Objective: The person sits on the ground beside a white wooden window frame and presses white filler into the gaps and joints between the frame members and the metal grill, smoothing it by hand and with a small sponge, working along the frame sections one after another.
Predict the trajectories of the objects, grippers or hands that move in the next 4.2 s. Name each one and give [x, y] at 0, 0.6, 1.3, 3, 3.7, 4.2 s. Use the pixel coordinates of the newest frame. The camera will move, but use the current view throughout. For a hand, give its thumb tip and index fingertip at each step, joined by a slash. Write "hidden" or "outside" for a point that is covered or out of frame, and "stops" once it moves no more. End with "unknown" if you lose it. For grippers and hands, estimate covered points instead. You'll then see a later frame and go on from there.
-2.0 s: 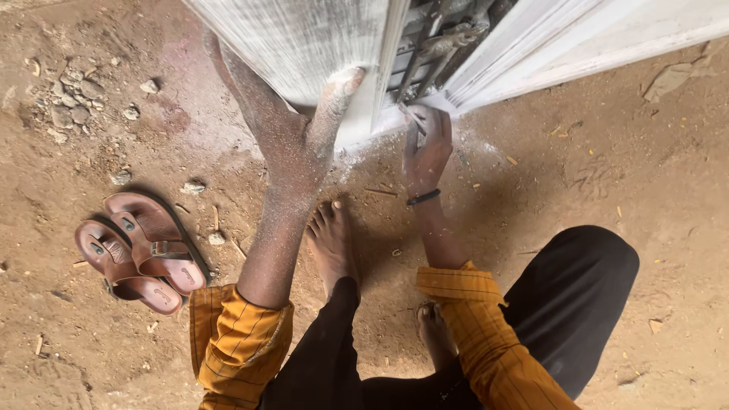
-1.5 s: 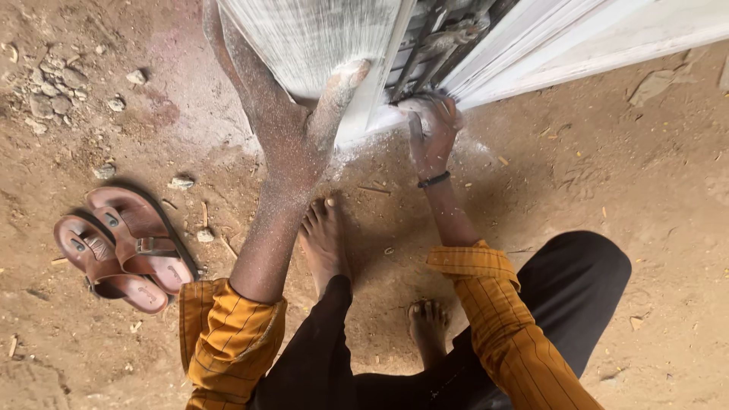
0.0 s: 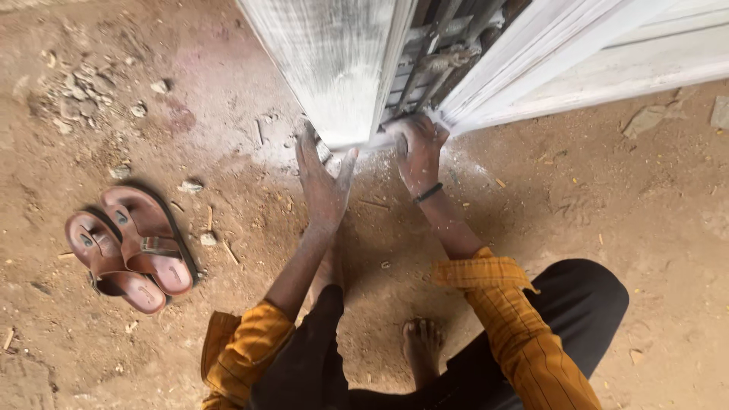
small pinkish sanding pad: [392, 129] [397, 139] [367, 158] outside outside [371, 52]
left hand: [358, 143]/[306, 116] [382, 173]/[380, 165] [361, 163]/[358, 155] unknown
right hand: [394, 119]/[382, 115] [399, 136]/[392, 123] [360, 155]/[356, 126] outside outside [381, 43]/[403, 53]

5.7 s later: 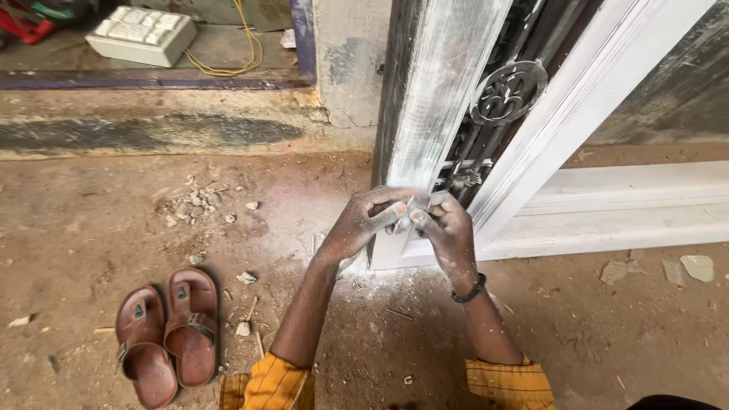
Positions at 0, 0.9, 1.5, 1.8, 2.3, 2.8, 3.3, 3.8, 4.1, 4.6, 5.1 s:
small pinkish sanding pad: [408, 214] [413, 175] [396, 175] [402, 174] [410, 174] [411, 156] [413, 136] [400, 190] [447, 79] [402, 206] [409, 197]
left hand: [401, 209]/[412, 198] [388, 194]/[396, 180] [393, 188]/[385, 162] [427, 75]/[415, 38] [403, 195]/[408, 194] [431, 53]/[434, 36] [405, 160]/[396, 141] [403, 201]/[398, 190] [421, 128]/[419, 111] [399, 223]/[405, 216] [390, 206]/[403, 200]
right hand: [415, 211]/[421, 202] [415, 198]/[422, 175] [392, 182]/[424, 158] [456, 80]/[484, 57] [420, 185]/[417, 182] [477, 50]/[484, 38] [415, 161]/[410, 142] [401, 198]/[403, 184] [444, 112]/[458, 89] [409, 216]/[411, 209] [414, 200]/[431, 191]

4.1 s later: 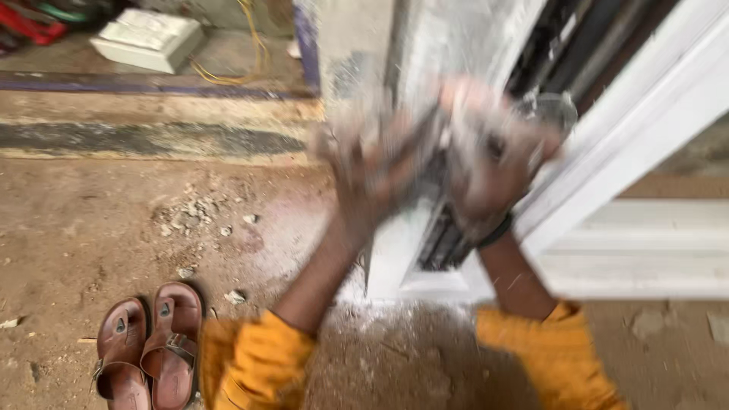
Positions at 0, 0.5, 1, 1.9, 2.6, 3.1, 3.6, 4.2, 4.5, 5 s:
small pinkish sanding pad: [458, 100] [405, 235] [412, 227] [419, 168] [473, 39] outside [426, 57] [396, 145] [386, 172] outside
left hand: [426, 154]/[424, 136] [400, 253]/[407, 247] [391, 234]/[405, 230] [425, 188]/[426, 160] [437, 81]/[466, 59] outside outside outside [399, 185]/[391, 169] outside
right hand: [452, 140]/[470, 113] [412, 246]/[414, 240] [417, 231]/[437, 222] [443, 173]/[449, 184] [499, 22]/[520, 41] outside outside unknown

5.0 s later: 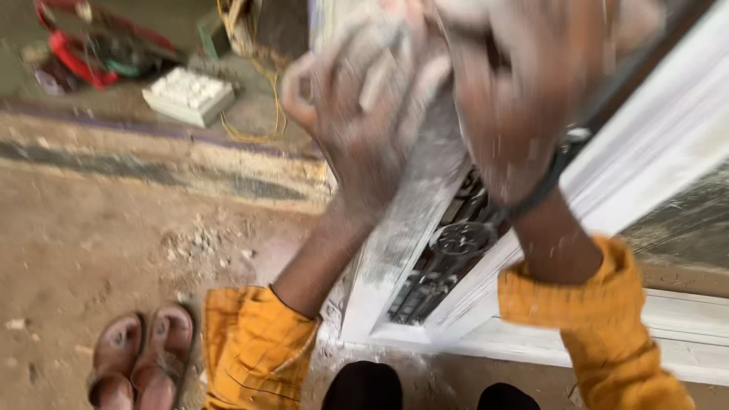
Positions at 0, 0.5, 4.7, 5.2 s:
small pinkish sanding pad: [412, 16] [387, 227] hidden hidden
left hand: [426, 109]/[405, 82] [386, 234]/[381, 228] unknown
right hand: [481, 88]/[490, 68] [414, 226]/[415, 216] unknown

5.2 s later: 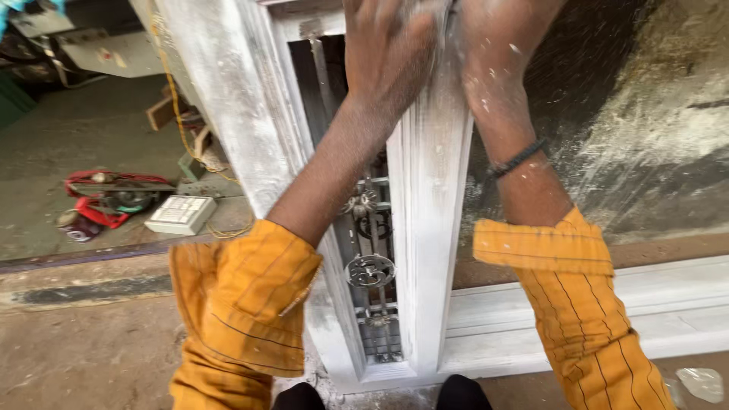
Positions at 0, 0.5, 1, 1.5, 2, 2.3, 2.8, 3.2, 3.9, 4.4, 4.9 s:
small pinkish sanding pad: hidden hidden [441, 216] [445, 217] [448, 218] [442, 134] [436, 299] [440, 278] [428, 323] [424, 278] [434, 320]
left hand: [418, 31]/[433, 24] [421, 39]/[430, 35] [427, 243]/[440, 229] [435, 143]/[445, 131] [431, 225]/[442, 215] [435, 189]/[448, 179] [424, 322]/[435, 306] [423, 294]/[428, 275] [418, 333]/[423, 327] [426, 294]/[415, 285] [425, 316]/[424, 309]

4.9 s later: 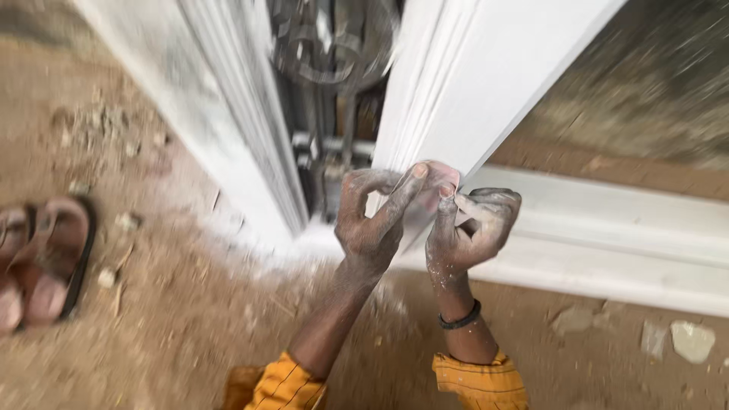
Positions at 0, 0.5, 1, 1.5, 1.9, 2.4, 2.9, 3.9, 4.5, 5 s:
small pinkish sanding pad: [436, 184] [423, 190] [452, 98] outside [499, 37] [512, 1] [505, 56] [428, 158] [410, 167] [423, 151]
left hand: [423, 174]/[428, 160] [412, 181]/[423, 169] [433, 129]/[450, 103] [481, 11]/outside [470, 93]/[472, 85] [449, 75]/[471, 61] [486, 84]/[495, 50] [439, 159]/[437, 141] [402, 185]/[416, 166] [443, 174]/[428, 148]
right hand: [447, 180]/[465, 191] [440, 179]/[458, 191] [494, 118]/[500, 139] outside [534, 57]/[548, 83] [566, 46]/[572, 70] [552, 56]/[560, 89] [462, 149]/[486, 168] [437, 179]/[458, 186] [449, 160]/[469, 167]

